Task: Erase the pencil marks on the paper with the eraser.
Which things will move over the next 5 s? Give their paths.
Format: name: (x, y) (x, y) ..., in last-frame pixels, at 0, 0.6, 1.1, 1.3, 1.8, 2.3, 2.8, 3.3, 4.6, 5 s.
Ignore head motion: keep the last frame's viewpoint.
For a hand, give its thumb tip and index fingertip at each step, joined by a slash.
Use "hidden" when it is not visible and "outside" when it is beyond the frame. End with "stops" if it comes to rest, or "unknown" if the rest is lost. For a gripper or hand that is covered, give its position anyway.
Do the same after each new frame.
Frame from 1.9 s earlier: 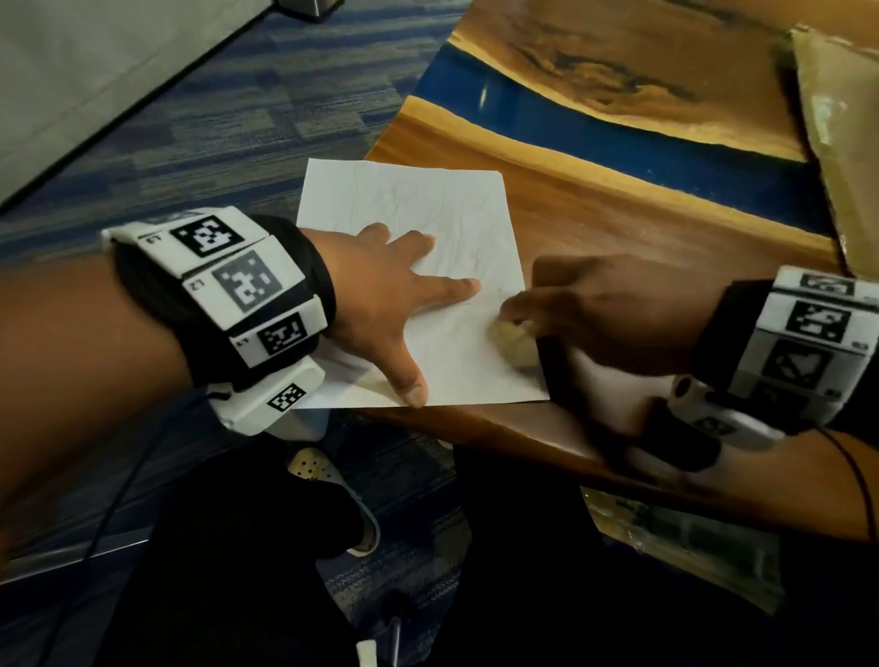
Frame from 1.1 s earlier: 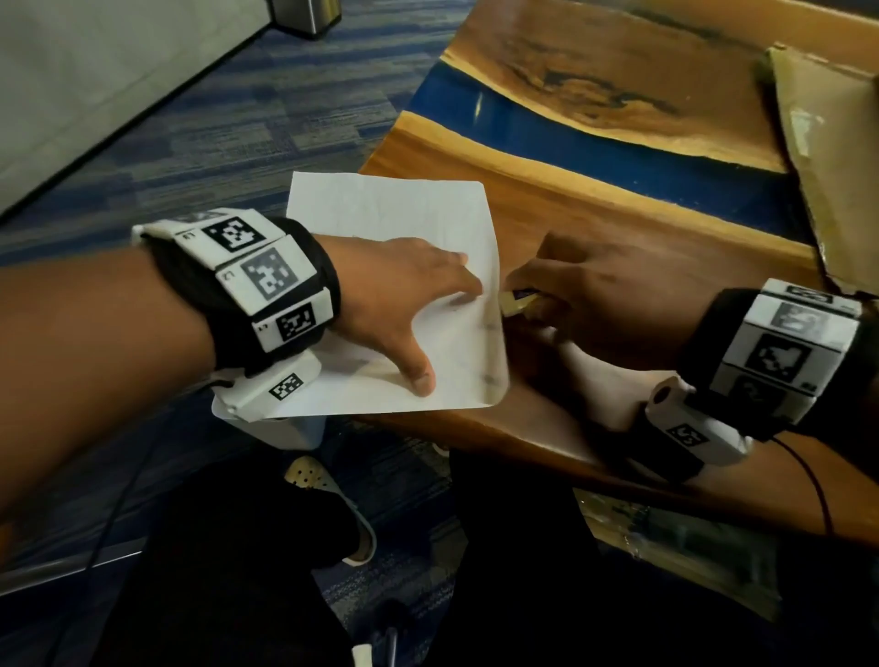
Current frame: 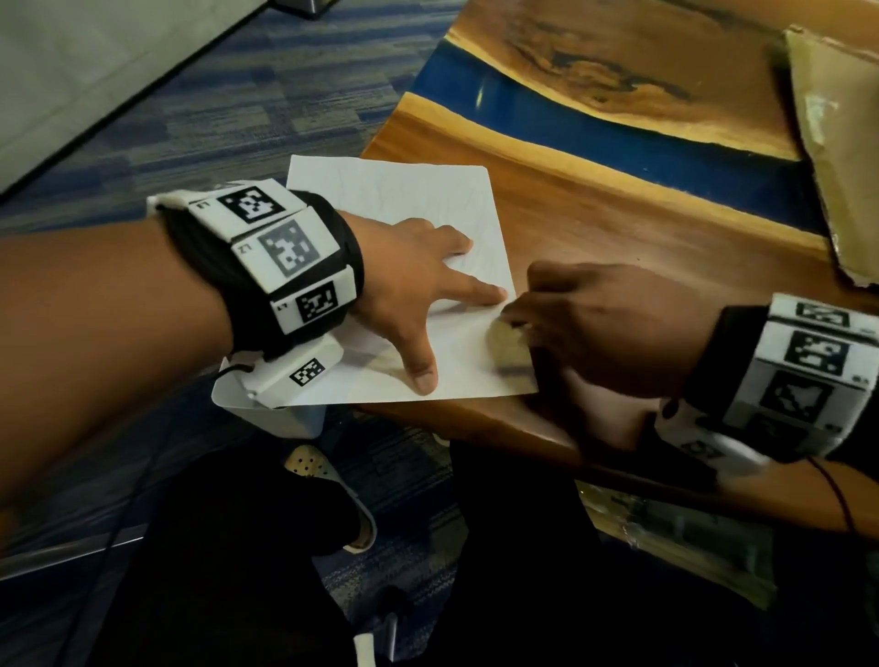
white sheet of paper: (396, 276) (396, 278) (396, 276) (395, 277) (395, 276) (394, 277) (397, 286) (410, 302) stops
white eraser with blue sleeve: (512, 327) (517, 330) (505, 358) (496, 378) (558, 301) (487, 369) (547, 295) (481, 324) (491, 268) (468, 299)
left hand: (430, 390)/(501, 289) (429, 391)/(502, 288) (428, 391)/(501, 287) (429, 391)/(500, 288) (433, 388)/(496, 284) (467, 395)/(496, 274) (417, 354)/(447, 241) (425, 376)/(464, 255) (432, 378)/(467, 247) (430, 380)/(465, 247)
right hand: (523, 337)/(499, 318) (535, 336)/(505, 322) (533, 374)/(499, 357) (531, 395)/(493, 374) (567, 305)/(539, 284) (506, 399)/(477, 355) (546, 295)/(526, 285) (487, 317)/(471, 312) (498, 269)/(490, 262) (481, 299)/(473, 293)

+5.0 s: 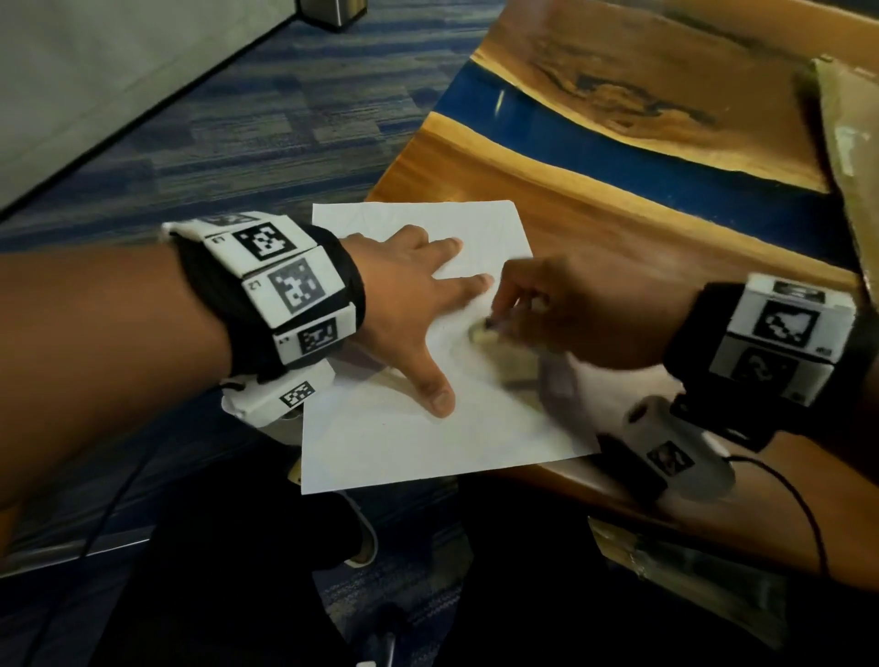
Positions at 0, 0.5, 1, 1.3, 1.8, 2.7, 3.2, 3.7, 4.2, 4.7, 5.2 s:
white sheet of paper: (429, 333) (430, 332) (431, 332) (424, 339) (412, 338) (409, 339) (430, 352) (437, 363) stops
white eraser with blue sleeve: (489, 327) (541, 289) (536, 308) (528, 331) (536, 357) (513, 388) (545, 318) (502, 352) (535, 283) (523, 346) (520, 293)
left hand: (448, 409)/(486, 272) (454, 411)/(513, 279) (450, 414)/(517, 277) (434, 421)/(510, 289) (469, 413)/(511, 282) (462, 414)/(515, 283) (480, 403)/(504, 280) (438, 384)/(495, 266) (440, 380)/(501, 265) (438, 381)/(503, 267) (445, 377)/(501, 269)
right hand: (503, 327)/(495, 320) (549, 291)/(540, 285) (545, 307)/(534, 307) (536, 328)/(523, 325) (544, 352)/(526, 352) (533, 375)/(513, 376) (544, 317)/(539, 314) (517, 343)/(499, 346) (540, 280)/(531, 280) (540, 335)/(519, 341) (523, 291)/(516, 288)

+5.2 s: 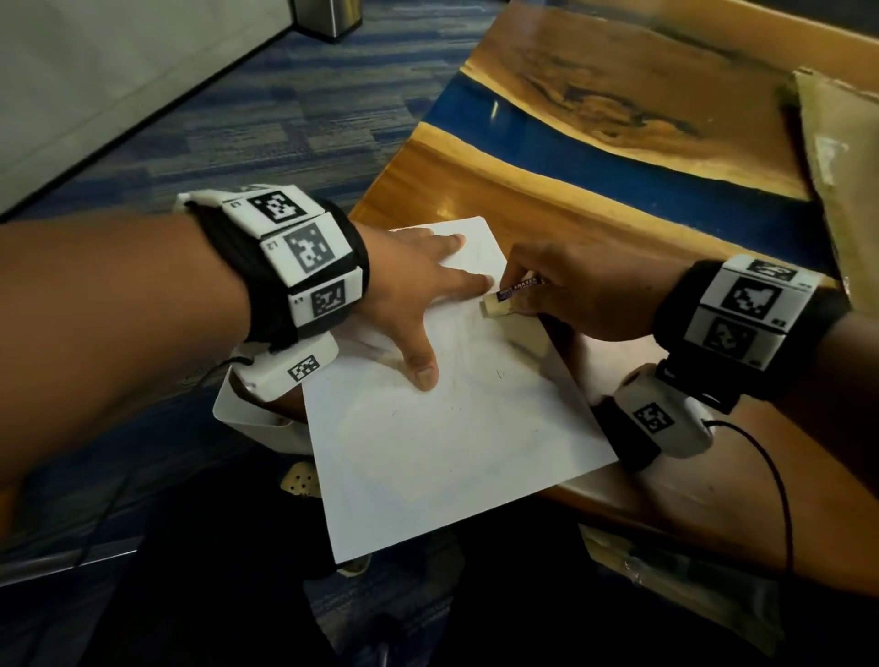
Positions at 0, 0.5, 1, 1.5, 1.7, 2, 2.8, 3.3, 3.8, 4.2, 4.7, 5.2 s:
white sheet of paper: (427, 363) (452, 349) (442, 361) (442, 356) (436, 350) (436, 346) (443, 346) (449, 353) (454, 362) (462, 356) stops
white eraser with blue sleeve: (505, 298) (497, 301) (499, 329) (504, 307) (502, 301) (474, 359) (463, 338) (491, 292) (499, 301) (493, 296) (463, 328) (443, 357)
left hand: (431, 382)/(487, 275) (410, 405)/(461, 274) (394, 414)/(466, 291) (393, 405)/(477, 288) (418, 393)/(464, 288) (424, 416)/(464, 285) (430, 419)/(454, 277) (437, 424)/(459, 281) (420, 417)/(445, 282) (426, 409)/(450, 277) stops
right hand: (508, 297)/(501, 294) (510, 297)/(494, 294) (512, 335)/(495, 331) (508, 309)/(496, 298) (508, 307)/(497, 293) (483, 362)/(472, 349) (474, 341)/(468, 326) (493, 305)/(492, 291) (503, 310)/(511, 300) (494, 308)/(499, 296) (466, 337)/(465, 324) (448, 359)/(444, 342)

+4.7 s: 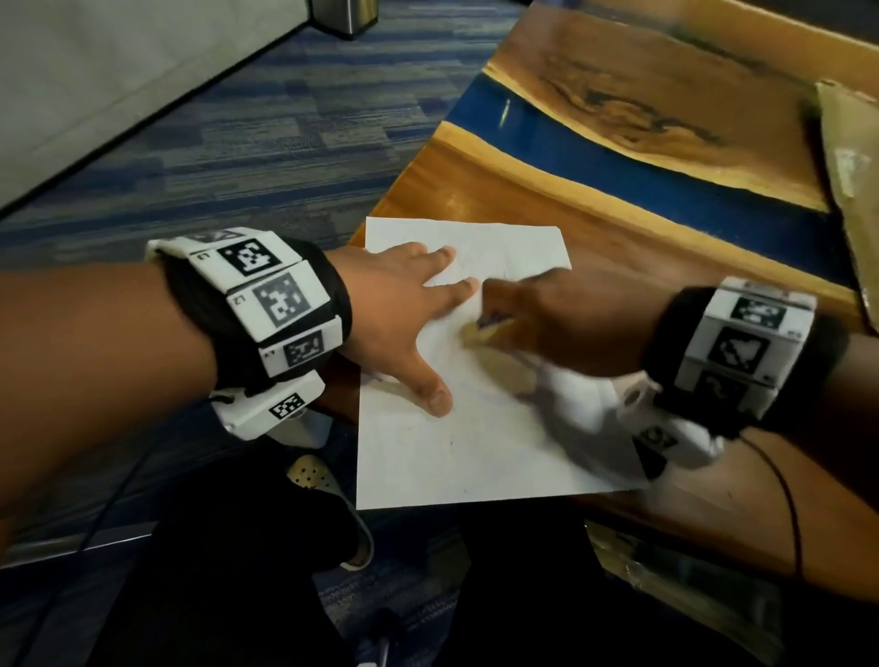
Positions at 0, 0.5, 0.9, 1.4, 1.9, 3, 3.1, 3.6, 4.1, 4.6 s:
white sheet of paper: (485, 355) (482, 354) (498, 346) (501, 344) (502, 354) (504, 352) (503, 351) (509, 363) (541, 394) (538, 393)
white eraser with blue sleeve: (486, 327) (466, 354) (529, 293) (464, 361) (470, 324) (535, 304) (505, 338) (555, 305) (460, 319) (475, 301)
left hand: (448, 408)/(472, 278) (447, 408)/(471, 279) (427, 413)/(451, 277) (430, 412)/(455, 277) (426, 423)/(456, 286) (430, 421)/(470, 288) (427, 421)/(468, 290) (414, 369)/(420, 254) (439, 412)/(443, 279) (438, 408)/(444, 275)
right hand: (489, 336)/(487, 323) (472, 357)/(466, 340) (530, 307)/(532, 299) (472, 364)/(471, 354) (470, 331)/(469, 316) (535, 317)/(536, 310) (511, 344)/(510, 336) (558, 314)/(559, 306) (460, 325)/(459, 315) (474, 309)/(473, 298)

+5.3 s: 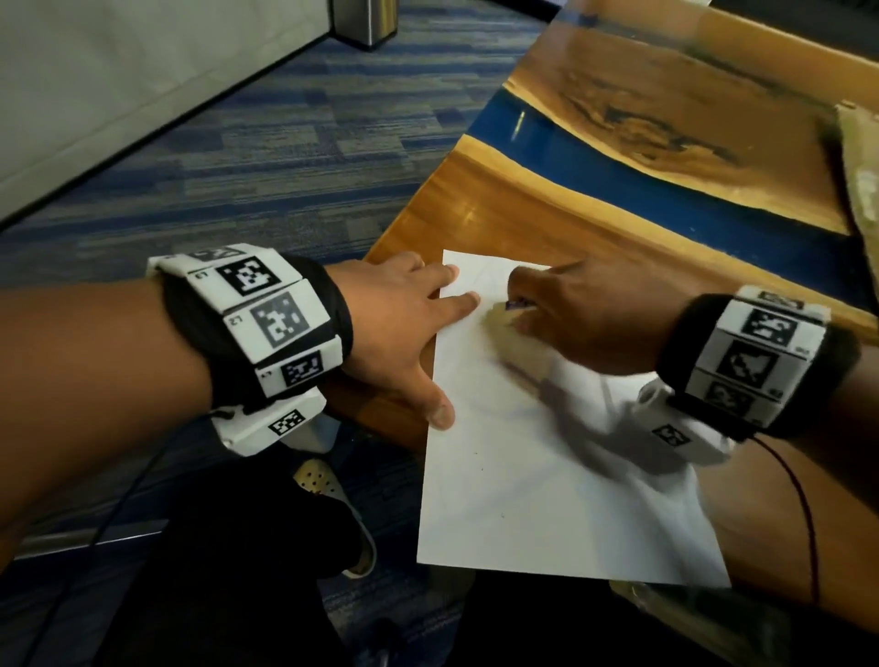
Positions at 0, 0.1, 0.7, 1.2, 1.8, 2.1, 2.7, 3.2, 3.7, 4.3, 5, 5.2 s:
white sheet of paper: (556, 410) (555, 410) (553, 411) (550, 411) (531, 406) (529, 407) (517, 413) (516, 414) (516, 413) (515, 414) (507, 412) (506, 410)
white eraser with blue sleeve: (510, 311) (475, 382) (502, 353) (539, 305) (509, 341) (510, 335) (510, 349) (505, 373) (535, 320) (550, 326) (565, 310) (520, 355)
left hand: (452, 420)/(475, 292) (449, 420)/(476, 291) (449, 421)/(487, 299) (449, 422)/(489, 297) (472, 406)/(491, 303) (473, 406)/(496, 298) (462, 411)/(496, 299) (457, 413)/(497, 301) (458, 414)/(506, 304) (459, 414)/(511, 305) (487, 417)/(521, 299) (486, 417)/(523, 301)
right hand: (514, 323)/(513, 312) (480, 391)/(472, 374) (503, 362)/(499, 348) (538, 317)/(542, 310) (512, 340)/(506, 332) (506, 333)/(503, 328) (519, 347)/(510, 342) (506, 377)/(492, 364) (537, 322)/(527, 315) (554, 330)/(545, 323) (569, 311)/(561, 307) (527, 353)/(515, 345)

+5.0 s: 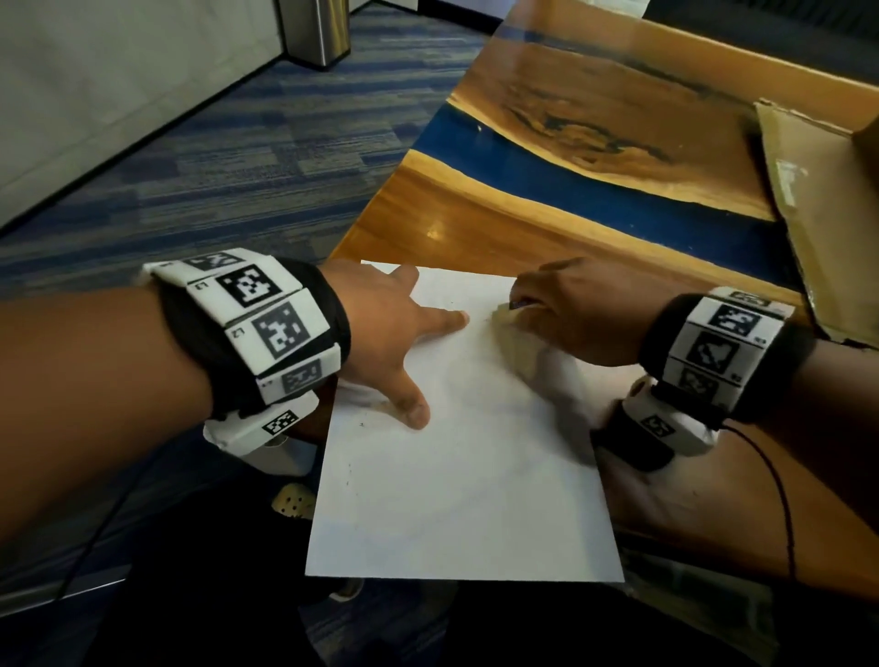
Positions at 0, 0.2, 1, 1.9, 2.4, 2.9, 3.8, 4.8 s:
white sheet of paper: (463, 414) (461, 412) (458, 415) (445, 413) (433, 411) (437, 416) (419, 414) (418, 416)
white eraser with blue sleeve: (512, 311) (471, 358) (470, 369) (478, 365) (505, 320) (513, 316) (487, 364) (517, 339)
left hand: (441, 420)/(470, 304) (440, 421)/(472, 306) (430, 423)/(473, 306) (409, 421)/(471, 306) (456, 408)/(473, 311) (464, 420)/(461, 320) (440, 420)/(481, 311) (439, 423)/(487, 315)
right hand: (515, 312)/(509, 308) (476, 355)/(467, 349) (479, 367)/(467, 359) (482, 364)/(469, 359) (509, 323)/(491, 319) (514, 324)/(515, 310) (494, 370)/(493, 355) (523, 347)/(517, 334)

